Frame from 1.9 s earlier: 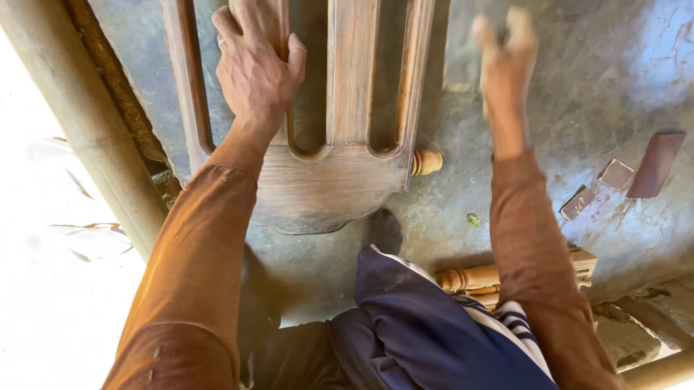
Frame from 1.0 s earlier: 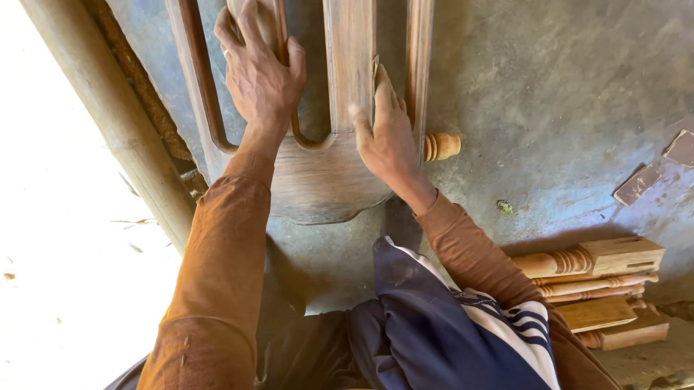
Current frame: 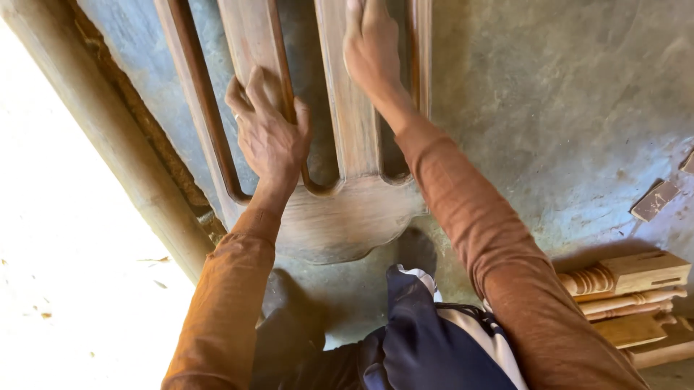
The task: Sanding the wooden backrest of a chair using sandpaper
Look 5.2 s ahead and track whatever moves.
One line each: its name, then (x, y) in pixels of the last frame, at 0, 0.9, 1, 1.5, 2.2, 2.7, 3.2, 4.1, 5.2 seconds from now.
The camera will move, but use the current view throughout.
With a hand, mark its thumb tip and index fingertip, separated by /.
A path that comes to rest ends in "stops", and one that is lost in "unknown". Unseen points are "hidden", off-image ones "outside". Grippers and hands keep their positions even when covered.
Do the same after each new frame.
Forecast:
flat gray rectangular sanding sheet: hidden (371, 53) outside outside (384, 121) (371, 97) (365, 60) (394, 86) (364, 101)
left hand: (295, 102)/(258, 70) (290, 100)/(248, 68) (291, 99)/(247, 68) (290, 101)/(251, 73) (289, 97)/(249, 66) (284, 104)/(246, 74) (289, 104)/(248, 74) (294, 101)/(283, 87) (262, 60)/(262, 62)
right hand: (356, 2)/outside (366, 70)/(372, 43) outside outside (382, 139)/(389, 105) (374, 110)/(377, 80) (362, 77)/(377, 37) (396, 92)/(407, 107) (366, 110)/(354, 106)

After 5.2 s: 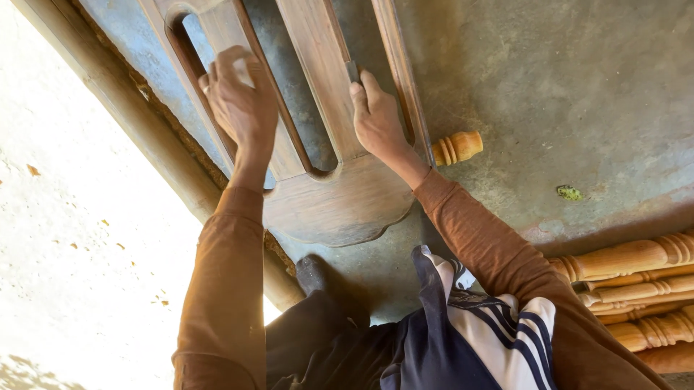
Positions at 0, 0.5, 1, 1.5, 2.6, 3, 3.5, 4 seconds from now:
left hand: (249, 57)/(252, 59) (244, 73)/(225, 65) (242, 74)/(223, 68) (250, 75)/(220, 69) (242, 68)/(218, 62) (243, 64)/(217, 58) (242, 63)/(218, 55) (241, 61)/(215, 52)
right hand: (354, 83)/(349, 83) (368, 91)/(380, 77) (358, 72)/(366, 63) (353, 72)/(370, 62) (332, 29)/(353, 20) (330, 3)/(345, 6) outside outside

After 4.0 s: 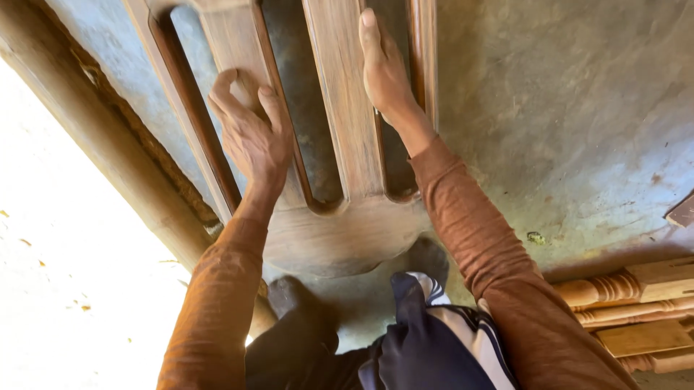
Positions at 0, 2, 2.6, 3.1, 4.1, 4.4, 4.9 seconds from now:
flat gray rectangular sanding sheet: hidden hidden hidden hidden (426, 134) (405, 132) (330, 126)
left hand: (263, 88)/(233, 73) (273, 102)/(273, 124) (270, 82)/(245, 85) (268, 84)/(232, 66) (328, 116)/(328, 102) (417, 169)/(430, 174) (332, 177)/(373, 164)

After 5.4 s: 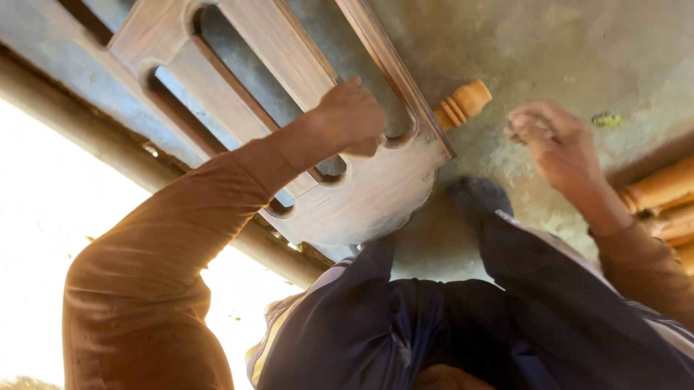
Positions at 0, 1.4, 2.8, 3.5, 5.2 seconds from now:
left hand: (371, 136)/(348, 142) (359, 127)/(360, 99) (371, 111)/(348, 114) (349, 66)/(350, 59) (346, 69)/(346, 64)
right hand: (517, 125)/(512, 119) (461, 158)/(456, 125) (444, 119)/(437, 125) (457, 107)/(449, 99) (430, 96)/(423, 101)

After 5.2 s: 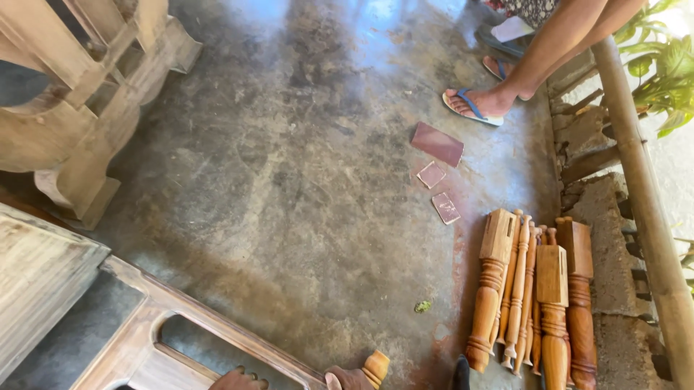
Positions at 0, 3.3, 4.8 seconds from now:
left hand: outside/(259, 388) (278, 352)/(279, 337) unknown
right hand: (329, 374)/(329, 379) (438, 372)/(433, 370) (425, 362)/(421, 359)

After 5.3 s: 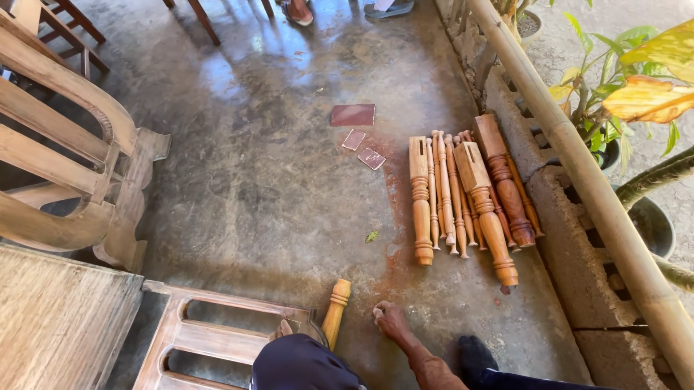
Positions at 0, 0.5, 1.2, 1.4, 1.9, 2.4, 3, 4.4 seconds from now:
right hand: (377, 311)/(377, 313) (375, 309)/(374, 311) (391, 339)/(388, 341) (402, 338)/(399, 341) (390, 334)/(389, 338) (388, 322)/(386, 325) (357, 307)/(355, 311) (367, 303)/(366, 306)

